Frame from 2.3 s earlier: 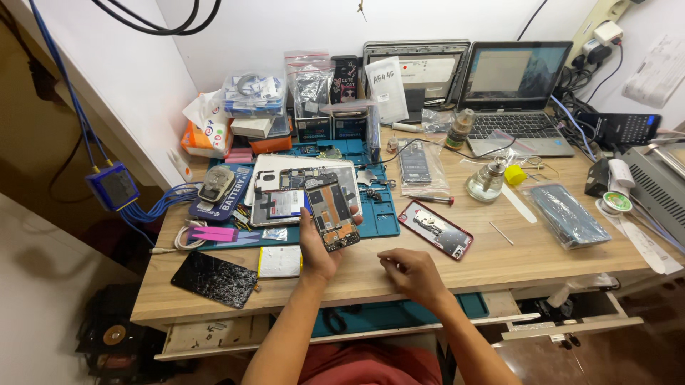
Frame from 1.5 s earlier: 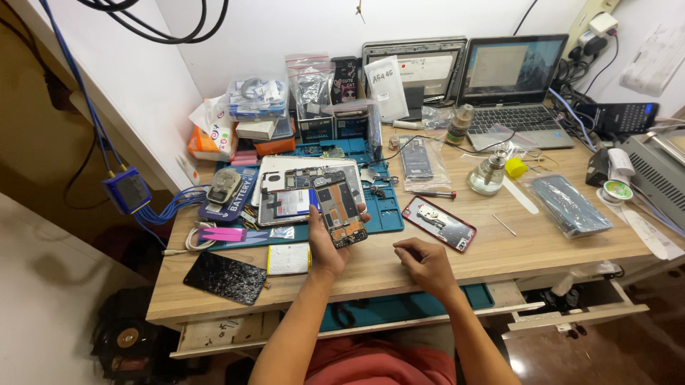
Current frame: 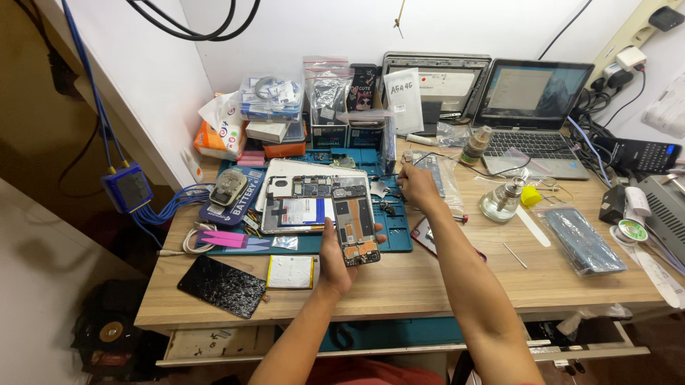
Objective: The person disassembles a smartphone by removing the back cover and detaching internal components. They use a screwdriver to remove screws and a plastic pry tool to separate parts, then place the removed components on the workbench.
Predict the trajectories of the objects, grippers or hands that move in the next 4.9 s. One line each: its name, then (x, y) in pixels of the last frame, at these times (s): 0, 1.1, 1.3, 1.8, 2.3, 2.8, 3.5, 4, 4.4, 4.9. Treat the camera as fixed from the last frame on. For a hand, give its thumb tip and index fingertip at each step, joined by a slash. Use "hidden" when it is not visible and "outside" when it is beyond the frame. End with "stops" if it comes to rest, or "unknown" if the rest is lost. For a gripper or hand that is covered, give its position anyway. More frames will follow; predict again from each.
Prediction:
opened smartphone chassis: (356, 228) (348, 253) (346, 251) (356, 248) (360, 247) (359, 248) (355, 248) stops
circuit board with copper shielding: (361, 252) (363, 279) stops
left hand: (320, 218)/(363, 214) (322, 254)/(352, 236) (322, 251)/(351, 234) (332, 243)/(367, 235) (338, 238)/(376, 238) (338, 239)/(373, 238) (331, 239)/(371, 240) (332, 241)/(371, 239) (331, 242)/(369, 239) (328, 243)/(364, 237)
right hand: (399, 181)/(398, 179) (394, 280)/(397, 275) (394, 278)/(396, 274) (391, 290)/(391, 285) (387, 293)/(386, 289) (384, 291)/(384, 289) (384, 303)/(381, 304) (383, 309)/(380, 305) (385, 307)/(379, 303) (393, 294)/(395, 291)

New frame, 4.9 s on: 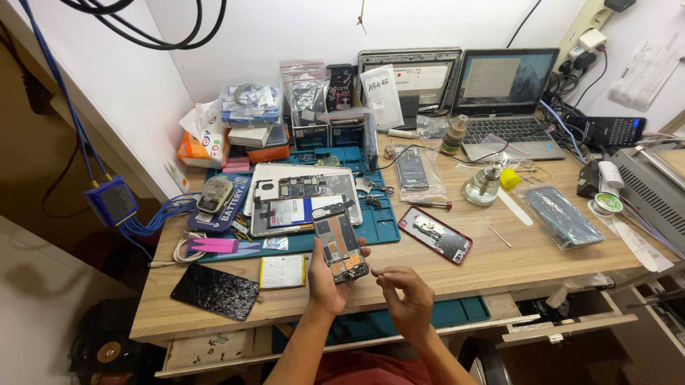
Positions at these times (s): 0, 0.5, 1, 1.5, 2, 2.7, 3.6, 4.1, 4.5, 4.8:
circuit board with copper shielding: (349, 269) (352, 271) (356, 272) (354, 274) (355, 275) (354, 273) (356, 275) stops
left hand: (315, 239)/(350, 230) (314, 245)/(349, 233) (317, 253)/(338, 232) (315, 255)/(340, 235) (316, 253)/(347, 236) (313, 249)/(352, 235) (318, 250)/(355, 236) (321, 251)/(354, 236) stops
right hand: (381, 281)/(382, 278) (380, 271)/(383, 268) (376, 272)/(379, 272) (376, 267)/(379, 267) (382, 262)/(387, 261) (383, 269)/(385, 269) (388, 267)/(389, 265) (379, 265)/(379, 263) (380, 265)/(382, 263) (388, 261)/(389, 260)

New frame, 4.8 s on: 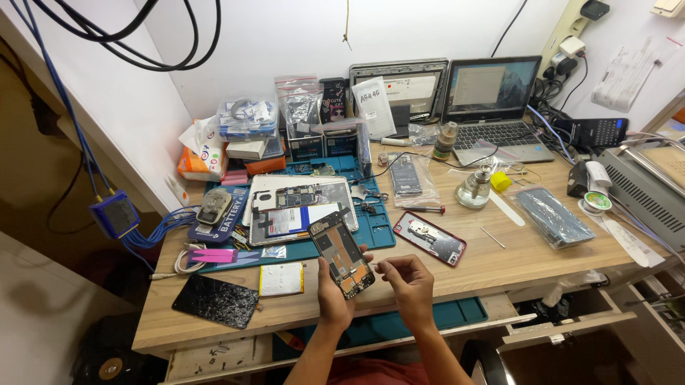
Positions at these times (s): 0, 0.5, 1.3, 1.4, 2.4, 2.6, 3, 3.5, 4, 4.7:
opened smartphone chassis: (341, 255) (339, 268) (366, 292) (364, 297) (364, 305) stops
circuit board with copper shielding: (358, 281) (366, 255) (365, 258) (360, 264) (358, 270) stops
left hand: (320, 258)/(353, 243) (361, 275)/(337, 244) (328, 275)/(333, 258) (344, 267)/(344, 249) (362, 269)/(357, 260) (363, 269)/(356, 259) (365, 270)/(357, 260) (365, 272)/(357, 262) (365, 273)/(358, 262) (362, 268)/(358, 261)
right hand: (382, 265)/(384, 264) (406, 279)/(405, 282) (395, 276)/(395, 275) (388, 282)/(390, 281) (386, 266)/(391, 269) (386, 266)/(391, 269) (385, 266)/(391, 269) (387, 265)/(394, 268) (387, 268)/(391, 269) (399, 259)/(403, 260)

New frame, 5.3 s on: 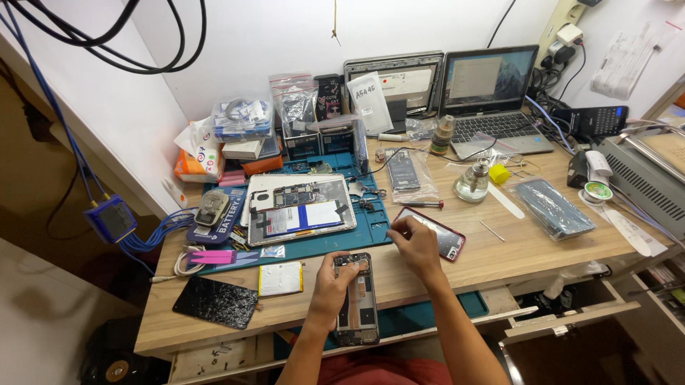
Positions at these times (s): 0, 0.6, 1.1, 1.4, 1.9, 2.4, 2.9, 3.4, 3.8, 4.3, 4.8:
left hand: (355, 264)/(352, 255) (354, 263)/(352, 254) (357, 264)/(354, 255) (358, 264)/(354, 255) (359, 264)/(356, 257) (350, 260)/(355, 254) (353, 271)/(352, 246) (364, 287)/(353, 247) stops
right hand: (387, 231)/(389, 228) (380, 203)/(378, 202) (375, 264)/(370, 259) (375, 265)/(372, 264) (376, 266)/(377, 266) (384, 269)/(381, 266) (371, 276)/(364, 255) (375, 278)/(372, 261) (375, 277)/(373, 261) (374, 275)/(365, 256) (373, 272)/(367, 258)

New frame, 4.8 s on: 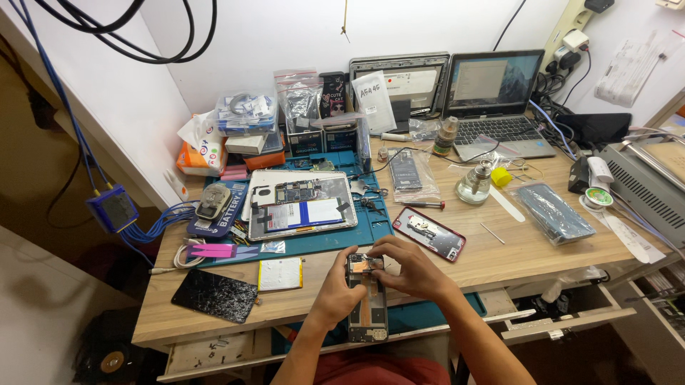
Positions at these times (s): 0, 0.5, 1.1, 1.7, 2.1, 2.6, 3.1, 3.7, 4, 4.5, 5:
circuit board with copper shielding: (366, 264) (365, 263) (365, 265) (370, 246) (446, 216) (441, 242) stops
left hand: (363, 287)/(360, 248) (356, 262)/(365, 252) (359, 261)/(365, 255) (361, 281)/(360, 252) (362, 279)/(358, 252) (362, 279)/(358, 252) (361, 282)/(360, 250) (360, 282)/(360, 249) (359, 281)/(359, 249) (358, 271)/(346, 239) (361, 273)/(357, 248)
right hand: (374, 269)/(369, 256) (376, 272)/(368, 256) (376, 276)/(366, 258) (375, 256)/(377, 229) (450, 227)/(462, 202) (445, 246)/(449, 221) (375, 268)/(377, 262) (359, 265)/(361, 263) (360, 261)/(362, 257) (383, 277)/(384, 253) (381, 273)/(376, 258)

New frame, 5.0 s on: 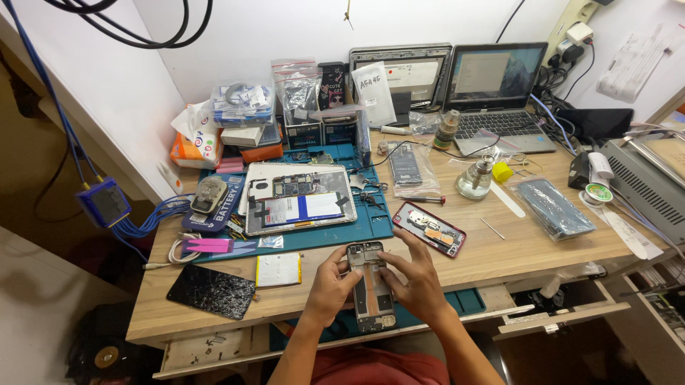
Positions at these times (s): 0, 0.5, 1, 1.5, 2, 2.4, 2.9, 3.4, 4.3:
left hand: (362, 269)/(358, 243) (365, 271)/(364, 245) (366, 271)/(365, 245) (363, 270)/(357, 244) (361, 270)/(364, 251) (363, 269)/(360, 243) (371, 275)/(374, 260) (372, 276)/(375, 262) (373, 278)/(375, 255)
right hand: (383, 268)/(378, 253) (379, 269)/(377, 264) (379, 270)/(379, 267) (394, 257)/(392, 256) (389, 262)/(384, 260) (388, 267)/(383, 261) (403, 303)/(410, 306) (408, 312)/(405, 309) (404, 323)/(403, 311)

